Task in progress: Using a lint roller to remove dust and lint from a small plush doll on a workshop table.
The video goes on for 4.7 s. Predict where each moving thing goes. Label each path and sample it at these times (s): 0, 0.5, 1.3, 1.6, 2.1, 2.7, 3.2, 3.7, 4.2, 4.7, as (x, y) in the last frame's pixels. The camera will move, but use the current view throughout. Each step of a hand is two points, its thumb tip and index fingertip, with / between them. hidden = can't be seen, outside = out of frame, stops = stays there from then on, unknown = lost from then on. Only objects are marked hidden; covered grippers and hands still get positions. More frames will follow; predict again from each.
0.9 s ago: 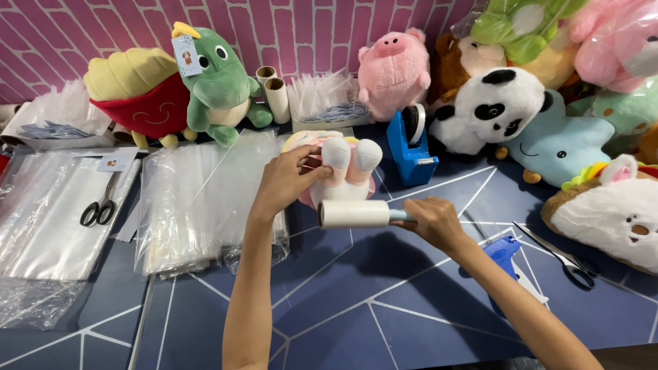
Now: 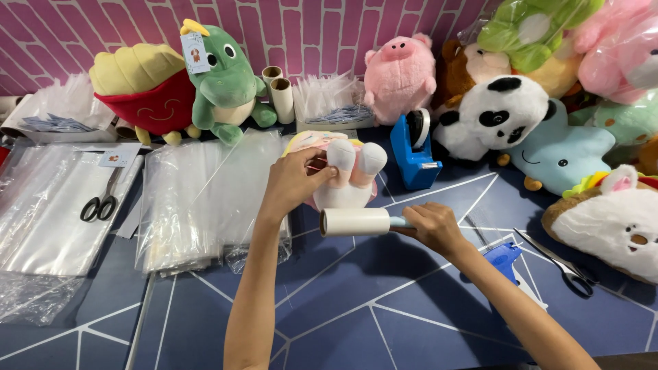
white lint roller with light blue handle: (365, 221) (363, 221) (364, 225) (378, 198) (379, 183) (379, 183) (365, 209) (382, 182) (373, 192) (361, 213)
left hand: (336, 171)/(333, 157) (334, 171)/(333, 158) (338, 173)/(335, 159) (339, 177)/(336, 161) (336, 183)/(340, 168) (337, 187)/(341, 172) (328, 191)/(335, 174) (337, 192)/(340, 174) (332, 182)/(333, 161) (325, 160)/(324, 145)
right hand: (390, 224)/(408, 222) (386, 226)/(406, 223) (389, 229)/(411, 228) (397, 215)/(414, 212) (405, 197)/(420, 195) (401, 199)/(416, 194) (389, 217)/(403, 207) (404, 203)/(418, 196) (395, 207)/(412, 202) (385, 221)/(402, 215)

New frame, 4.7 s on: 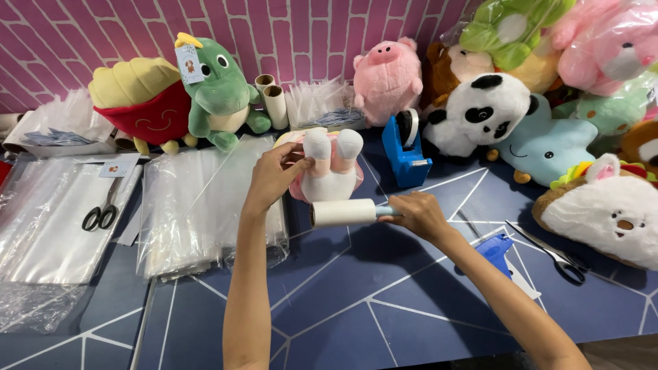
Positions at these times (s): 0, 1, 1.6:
small pink and white plush doll with yellow hair: (326, 168) (332, 180) (333, 176)
white lint roller with light blue handle: (355, 212) (367, 185) (358, 221)
right hand: (378, 218)/(394, 212) (391, 199)/(409, 198) (388, 218)/(407, 211)

